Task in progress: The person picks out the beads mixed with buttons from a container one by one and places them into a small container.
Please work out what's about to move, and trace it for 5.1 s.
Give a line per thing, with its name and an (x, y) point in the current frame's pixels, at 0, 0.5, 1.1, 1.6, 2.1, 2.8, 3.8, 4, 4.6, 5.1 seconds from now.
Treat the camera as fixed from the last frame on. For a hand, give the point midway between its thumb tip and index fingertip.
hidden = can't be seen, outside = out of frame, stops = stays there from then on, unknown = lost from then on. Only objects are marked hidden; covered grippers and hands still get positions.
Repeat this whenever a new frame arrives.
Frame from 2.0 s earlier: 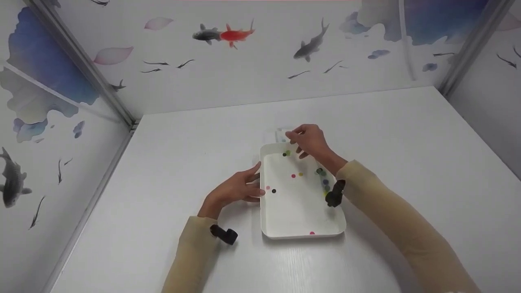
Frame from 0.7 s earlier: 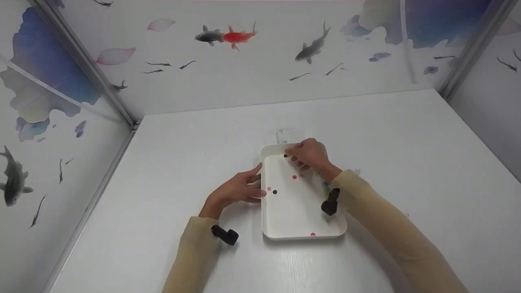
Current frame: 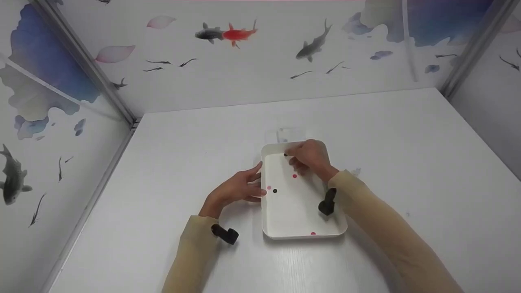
yellow-green glass bead: hidden hidden hidden hidden hidden (289, 146) (286, 130) (288, 127) (293, 123) (294, 123)
right hand: (292, 156) (293, 156) (294, 156) (295, 155) (294, 152) (293, 146) (290, 131) (291, 128) (295, 124) (296, 125)

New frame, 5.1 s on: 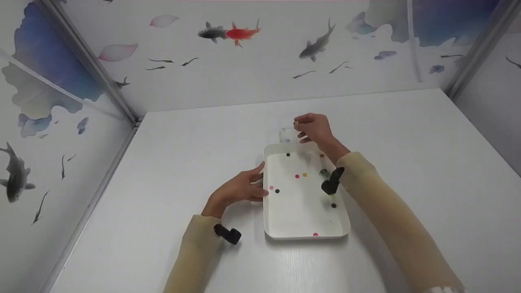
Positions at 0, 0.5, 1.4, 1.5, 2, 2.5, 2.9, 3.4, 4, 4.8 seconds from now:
yellow-green glass bead: (296, 123) (296, 125) (285, 129) stops
right hand: (298, 125) (299, 126) (298, 129) (298, 130) (300, 136) (305, 148) (313, 157) (324, 169) (332, 175) (338, 177)

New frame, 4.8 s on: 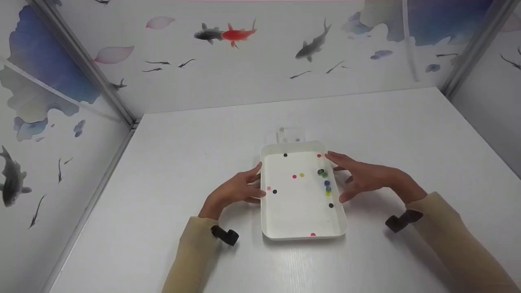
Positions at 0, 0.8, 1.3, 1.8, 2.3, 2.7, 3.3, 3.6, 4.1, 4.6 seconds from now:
left hand: (268, 180) (268, 180) (268, 180) (269, 180) (272, 178) (271, 173) (280, 164) (291, 162) (311, 159) (318, 162)

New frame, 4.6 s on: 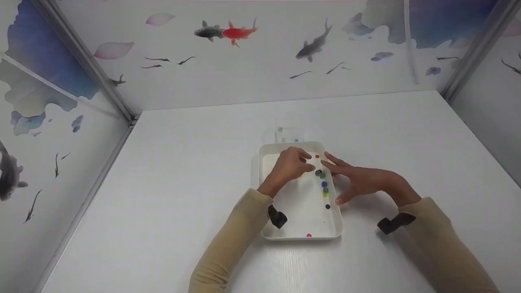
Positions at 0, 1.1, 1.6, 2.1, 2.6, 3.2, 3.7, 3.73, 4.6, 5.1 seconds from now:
left hand: (316, 163) (321, 170) (322, 172) (322, 173) (319, 175) (316, 169) (310, 155) (310, 154) (300, 132) (293, 125)

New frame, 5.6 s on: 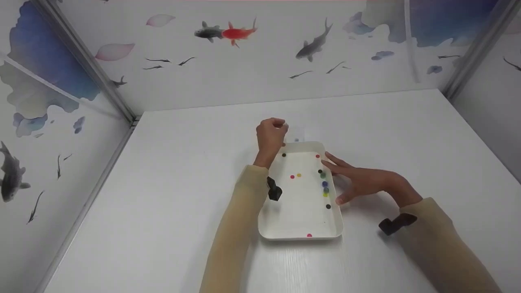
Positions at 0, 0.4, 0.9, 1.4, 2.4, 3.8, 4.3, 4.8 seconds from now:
left hand: (290, 124) (290, 125) (287, 127) (289, 127) (300, 139) (318, 166) (323, 171) (325, 173)

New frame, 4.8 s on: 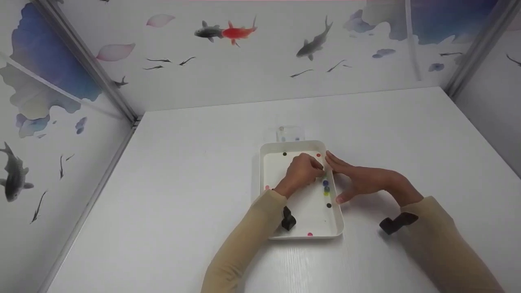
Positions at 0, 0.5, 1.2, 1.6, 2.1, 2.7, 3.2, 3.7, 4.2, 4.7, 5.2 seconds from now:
green glass bead: (323, 173) (324, 173) (324, 173) (324, 173) (322, 169) (318, 155) (310, 141) (300, 127) (293, 125) stops
left hand: (326, 172) (327, 173) (327, 173) (327, 173) (325, 169) (321, 156) (314, 141) (304, 127) (297, 125) stops

